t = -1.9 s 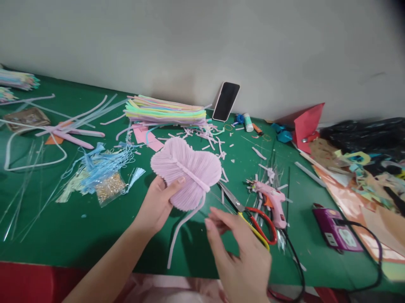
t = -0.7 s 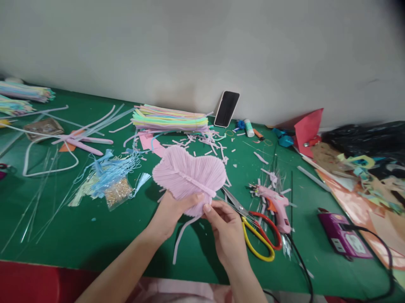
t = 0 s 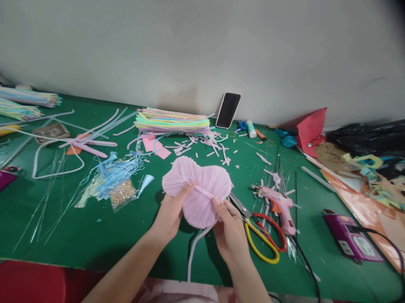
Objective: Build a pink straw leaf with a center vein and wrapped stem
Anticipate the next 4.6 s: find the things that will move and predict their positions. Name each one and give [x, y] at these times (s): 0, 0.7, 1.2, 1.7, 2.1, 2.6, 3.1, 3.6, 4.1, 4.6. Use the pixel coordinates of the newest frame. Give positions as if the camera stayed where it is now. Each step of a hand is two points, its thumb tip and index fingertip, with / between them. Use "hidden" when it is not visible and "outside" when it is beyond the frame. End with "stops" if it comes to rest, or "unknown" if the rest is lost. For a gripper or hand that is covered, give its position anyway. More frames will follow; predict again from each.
pink pipe-cleaner leaf with stem: [197, 190] [199, 188] [197, 186] [189, 181] [190, 181] [207, 180] [211, 224] [216, 230] [210, 227] [220, 228]
left hand: [194, 183]/[190, 168] [207, 191]/[203, 171] [204, 188]/[199, 169] [197, 182]/[187, 163] [195, 182]/[188, 165] [164, 176]/[171, 172] [224, 204]/[219, 200] [220, 200]/[216, 204] [219, 200]/[215, 200] [222, 204]/[218, 205]
right hand: [213, 199]/[212, 201] [213, 195]/[213, 186] [211, 195]/[211, 186] [212, 200]/[211, 200] [210, 201]/[207, 200] [233, 188]/[231, 192] [227, 202]/[224, 203] [225, 197]/[224, 201] stops

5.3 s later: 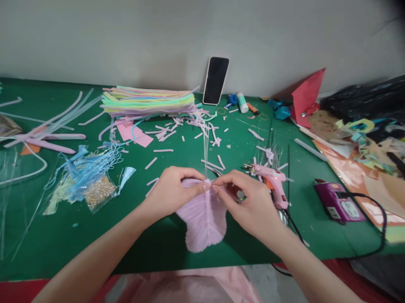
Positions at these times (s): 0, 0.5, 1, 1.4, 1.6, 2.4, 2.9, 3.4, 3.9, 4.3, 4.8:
pink pipe-cleaner leaf with stem: [205, 215] [207, 212] [207, 214] [209, 219] [210, 220] [203, 221] [203, 224] [204, 231] [203, 238] [203, 238] [210, 205]
left hand: [211, 185]/[209, 186] [211, 183]/[209, 184] [210, 184]/[209, 185] [210, 189]/[211, 190] [208, 189]/[211, 190] [212, 192]/[207, 194] [212, 197]/[210, 200] [216, 205]/[211, 205] [215, 205]/[210, 206] [218, 203]/[213, 204] [206, 168]/[206, 168]
right hand: [217, 187]/[214, 190] [219, 185]/[212, 187] [223, 189]/[223, 190] [220, 187]/[216, 187] [222, 186]/[216, 186] [218, 189]/[218, 193] [218, 195]/[224, 198] [215, 201]/[218, 203] [223, 201]/[216, 201] [226, 199]/[220, 201] [227, 184]/[227, 187]

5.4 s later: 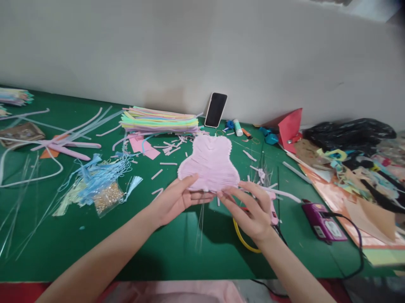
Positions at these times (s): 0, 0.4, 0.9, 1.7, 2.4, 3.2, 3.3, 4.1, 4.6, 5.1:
pink pipe-cleaner leaf with stem: [209, 165] [200, 163] [202, 164] [202, 164] [201, 167] [197, 161] [196, 162] [195, 165] [202, 173] [204, 172]
left hand: [201, 176]/[210, 176] [209, 186]/[204, 162] [209, 186]/[205, 163] [208, 188]/[207, 170] [209, 188]/[208, 178] [207, 183]/[201, 166] [207, 183]/[201, 167] [207, 184]/[205, 182] [212, 193]/[210, 191] [211, 191]/[212, 187]
right hand: [227, 195]/[221, 198] [224, 194]/[225, 192] [216, 192]/[213, 198] [219, 193]/[220, 198] [222, 195]/[224, 185] [217, 192]/[216, 193] [216, 191]/[217, 193] [217, 188]/[218, 188] [221, 196]/[215, 196] [223, 199]/[215, 197]

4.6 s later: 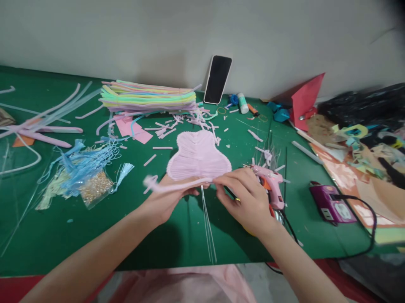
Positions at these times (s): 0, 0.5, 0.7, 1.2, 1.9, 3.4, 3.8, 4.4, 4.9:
pink pipe-cleaner leaf with stem: [198, 158] [200, 156] [196, 148] [196, 141] [198, 148] [201, 152] [230, 148] [235, 150] [237, 150]
left hand: [210, 182]/[208, 178] [209, 179]/[210, 173] [208, 176]/[207, 162] [206, 176]/[207, 169] [203, 171]/[204, 160] [207, 173]/[209, 168] unknown
right hand: [221, 184]/[214, 184] [223, 187]/[213, 185] [235, 180]/[231, 186] [215, 180]/[210, 185] [217, 176]/[212, 183] [207, 184]/[206, 185] [224, 174]/[224, 191] [220, 177]/[218, 179] [221, 176]/[218, 177]

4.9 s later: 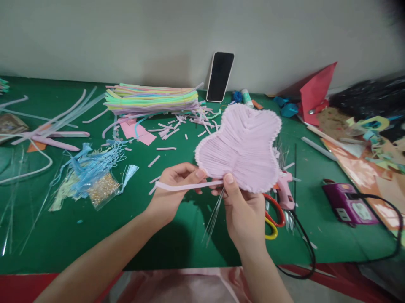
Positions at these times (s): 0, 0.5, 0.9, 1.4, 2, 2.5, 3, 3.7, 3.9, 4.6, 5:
pink pipe-cleaner leaf with stem: [242, 149] [241, 146] [236, 146] [239, 146] [243, 143] [237, 146] [241, 145] [233, 149] [235, 150] [240, 152] [232, 151]
left hand: [208, 169]/[205, 180] [211, 174]/[209, 185] [210, 177]/[207, 183] [212, 175]/[210, 183] [209, 169]/[209, 182] [213, 175]/[211, 178] [210, 174]/[207, 184] [212, 185]/[208, 183] [209, 172]/[209, 184] [208, 171]/[204, 178] [212, 177]/[211, 178]
right hand: [225, 176]/[223, 177] [223, 176]/[224, 170] [220, 177]/[220, 174] [227, 172]/[223, 171] [220, 176]/[220, 175] [219, 176]/[220, 173] [221, 176]/[220, 176] [218, 179]/[216, 179] [222, 173]/[220, 179] [220, 173]/[220, 174] [218, 174]/[217, 175]

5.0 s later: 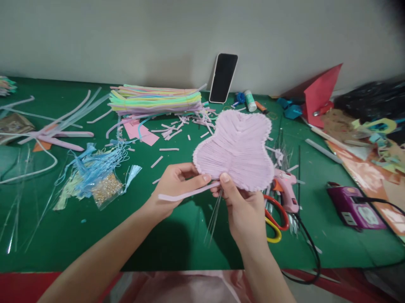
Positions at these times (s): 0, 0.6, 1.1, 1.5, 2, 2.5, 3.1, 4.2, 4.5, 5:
pink pipe-cleaner leaf with stem: [237, 152] [208, 153] [200, 159] [196, 158] [197, 160] [196, 160] [200, 164] [204, 168] [205, 167] [207, 170]
scissors with red and yellow handles: [254, 201] [254, 201] [254, 201] [255, 201] [277, 204] [266, 205] [262, 201] [273, 202] [269, 201] [269, 199]
left hand: [217, 179]/[215, 180] [198, 160]/[203, 158] [198, 169]/[197, 158] [194, 161]/[192, 150] [191, 160]/[195, 156] [189, 161]/[196, 155] [195, 163]/[199, 159] [199, 167]/[200, 163] [200, 169]/[201, 162] [203, 172]/[206, 166]
right hand: [222, 175]/[221, 176] [210, 196]/[210, 186] [238, 193]/[239, 183] [272, 218]/[260, 192] [273, 211]/[278, 195] [266, 205]/[272, 186] [267, 201]/[267, 179] [277, 203]/[272, 179] [269, 202]/[272, 179] [268, 202]/[266, 185]

